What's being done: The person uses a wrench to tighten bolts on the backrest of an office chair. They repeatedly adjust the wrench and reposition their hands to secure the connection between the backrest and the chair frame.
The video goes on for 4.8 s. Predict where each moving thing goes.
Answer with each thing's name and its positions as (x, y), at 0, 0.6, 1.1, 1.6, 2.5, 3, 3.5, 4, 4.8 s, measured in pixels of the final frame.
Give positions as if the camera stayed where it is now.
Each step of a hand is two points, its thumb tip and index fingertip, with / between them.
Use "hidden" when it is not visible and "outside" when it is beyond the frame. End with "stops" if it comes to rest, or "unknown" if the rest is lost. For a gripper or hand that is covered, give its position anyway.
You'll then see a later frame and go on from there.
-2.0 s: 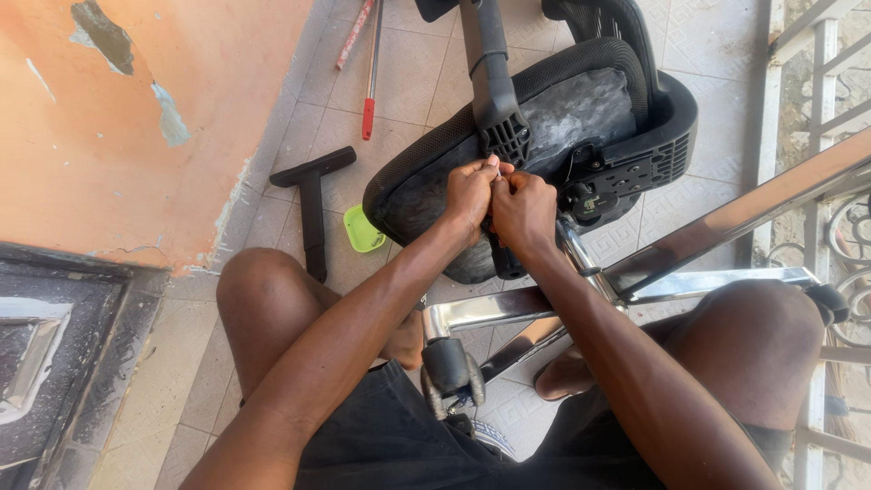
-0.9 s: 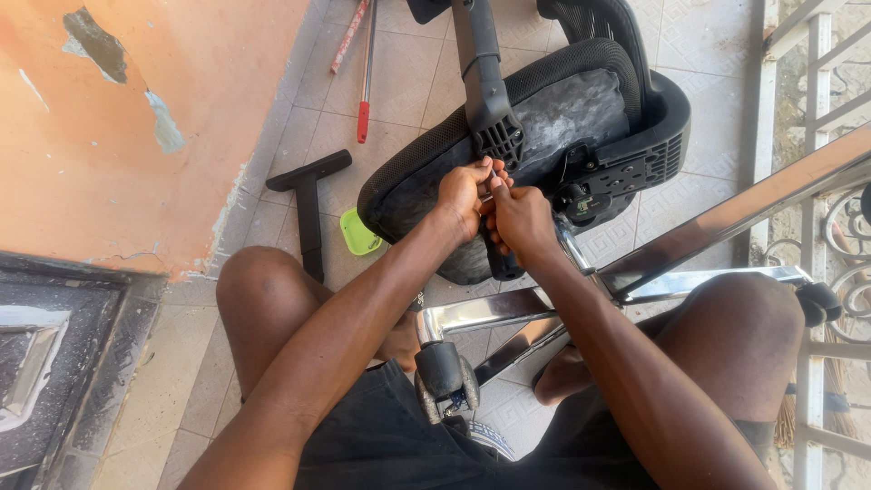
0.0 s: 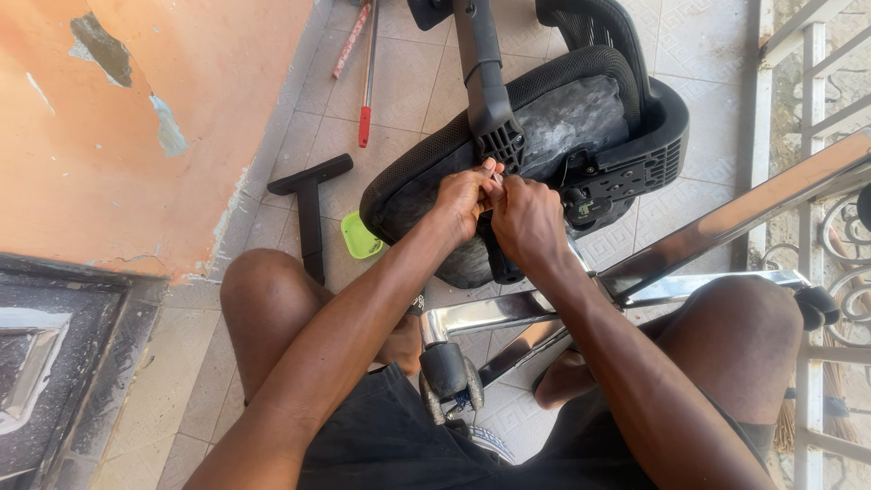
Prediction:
small metal hex wrench: (497, 178) (500, 179) (501, 187) (505, 182) (500, 182) (494, 186) (493, 196) (507, 184) (531, 171)
left hand: (492, 161)/(498, 170) (487, 160)/(506, 171) (492, 162)/(504, 171) (500, 163)/(508, 176) (503, 164)/(504, 177) (501, 161)/(504, 176) (497, 162)/(507, 167) (500, 162)/(511, 171) (530, 152)/(533, 165)
right hand: (488, 181)/(507, 203) (517, 163)/(500, 199) (513, 192)/(515, 197) (499, 189)/(537, 188) (507, 190)/(528, 185) (511, 209)/(518, 213) (502, 175)/(501, 211) (514, 171)/(510, 193) (545, 178)/(580, 143)

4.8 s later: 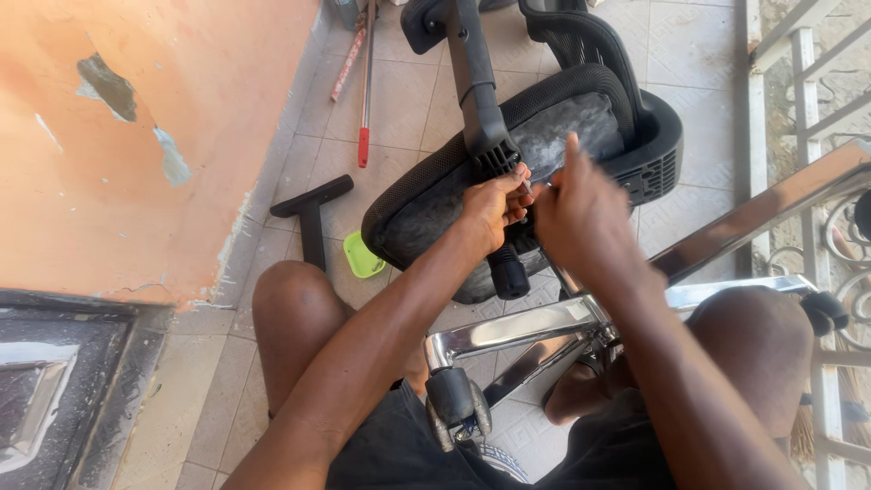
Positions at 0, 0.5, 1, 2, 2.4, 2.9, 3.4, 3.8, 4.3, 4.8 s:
right hand: (541, 193)/(573, 157) (528, 198)/(537, 194) (525, 184)/(532, 180) (525, 177)/(537, 174) (534, 187)/(535, 171) (542, 188)/(539, 176) (538, 186)/(533, 175) (544, 185)/(542, 174) (529, 184)/(542, 175) (525, 188)/(544, 182)

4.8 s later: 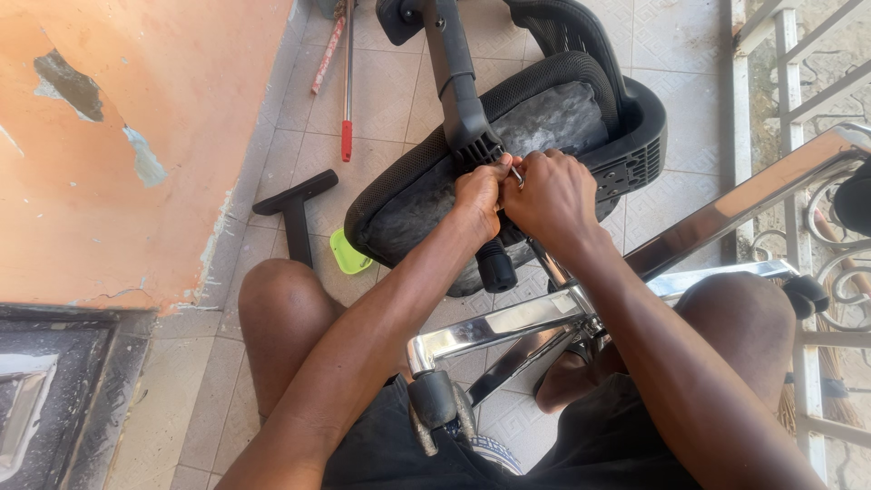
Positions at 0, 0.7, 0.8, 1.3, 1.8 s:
right hand: (512, 180)/(531, 174) (522, 183)/(532, 189) (527, 178)/(531, 193) (540, 172)/(550, 166) (526, 199)/(539, 182)

